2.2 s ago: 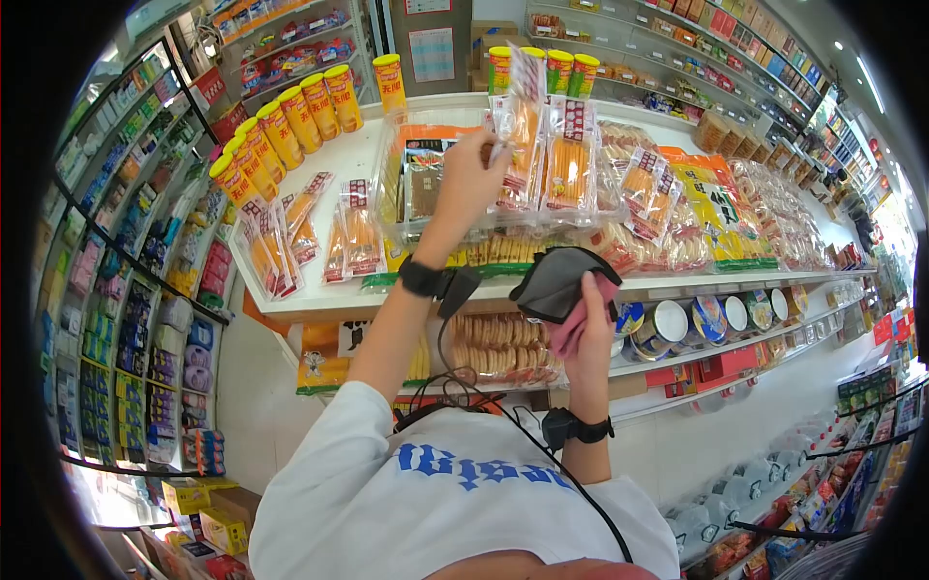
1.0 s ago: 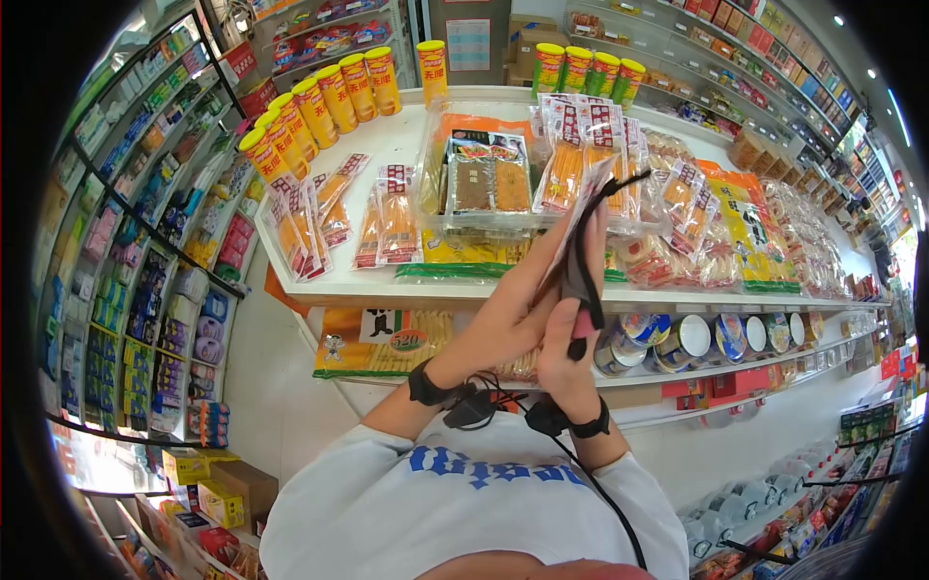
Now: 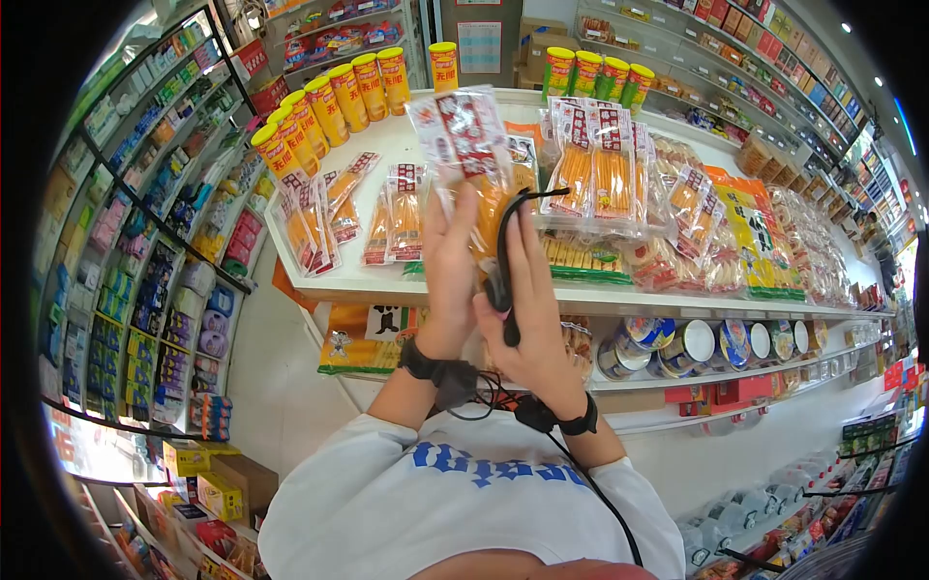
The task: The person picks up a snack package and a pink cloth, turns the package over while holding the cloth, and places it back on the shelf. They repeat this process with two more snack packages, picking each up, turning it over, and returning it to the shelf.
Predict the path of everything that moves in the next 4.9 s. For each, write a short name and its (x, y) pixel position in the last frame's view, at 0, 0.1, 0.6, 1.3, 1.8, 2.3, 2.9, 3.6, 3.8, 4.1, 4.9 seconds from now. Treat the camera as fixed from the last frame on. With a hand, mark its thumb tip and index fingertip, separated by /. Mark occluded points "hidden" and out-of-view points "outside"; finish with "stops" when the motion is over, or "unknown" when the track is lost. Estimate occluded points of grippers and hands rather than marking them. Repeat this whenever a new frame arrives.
clear snack package of orange sticks with red label: (470, 188) (462, 200) (475, 184) (475, 204) (475, 219) (477, 221) (474, 173) (572, 252) (408, 156) (281, 205) (299, 228)
pink and dark gray cloth: (504, 268) (515, 280) (495, 279) (565, 232) (534, 297) (536, 303) (581, 289) (613, 288) (605, 283) (610, 287) (673, 333)
left hand: (465, 186)/(470, 163) (443, 181)/(452, 156) (452, 207)/(469, 170) (548, 272)/(560, 232) (467, 204)/(469, 177) (468, 207)/(472, 180) (514, 238)/(510, 220) (522, 278)/(522, 235) (398, 209)/(381, 188) (291, 220)/(281, 224) (378, 210)/(399, 206)
right hand: (482, 289)/(523, 215) (478, 297)/(507, 240) (486, 320)/(489, 249) (552, 246)/(548, 191) (498, 286)/(509, 291) (499, 289)/(516, 292) (592, 255)/(589, 269) (622, 252)/(624, 262) (620, 257)/(617, 267) (628, 261)/(622, 269) (714, 328)/(699, 307)

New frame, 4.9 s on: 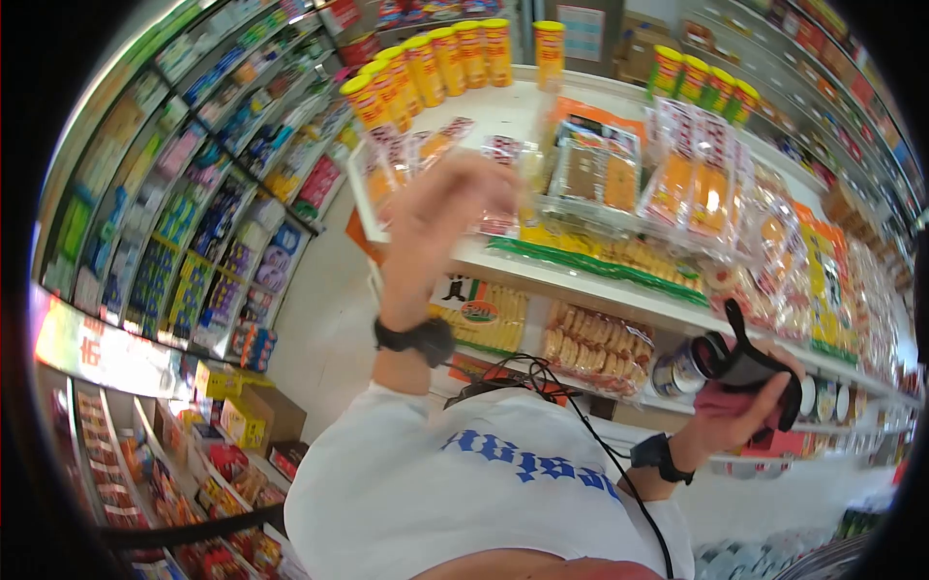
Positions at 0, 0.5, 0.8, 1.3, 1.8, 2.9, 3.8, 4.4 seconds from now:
pink and dark gray cloth: (746, 374) (726, 365) (726, 371) (749, 377) (773, 383) (762, 351) (633, 322) (698, 278)
clear snack package of orange sticks with red label: (711, 181) (711, 181) (711, 181) (711, 181) (711, 181) (738, 154) (606, 233) (606, 250)
left hand: (489, 182)/(511, 182) outside/(739, 552) outside/(737, 576) (707, 509)/(745, 491) (749, 412)/(761, 398) (731, 191)/(718, 172) (611, 242)/(616, 230) (592, 224)/(598, 203)
right hand: (784, 379)/(776, 353) (766, 363)/(752, 347) (760, 365)/(746, 351) (779, 371)/(769, 356) (782, 380)/(780, 364) (785, 371)/(770, 365) (611, 309)/(609, 296) (691, 311)/(668, 307)

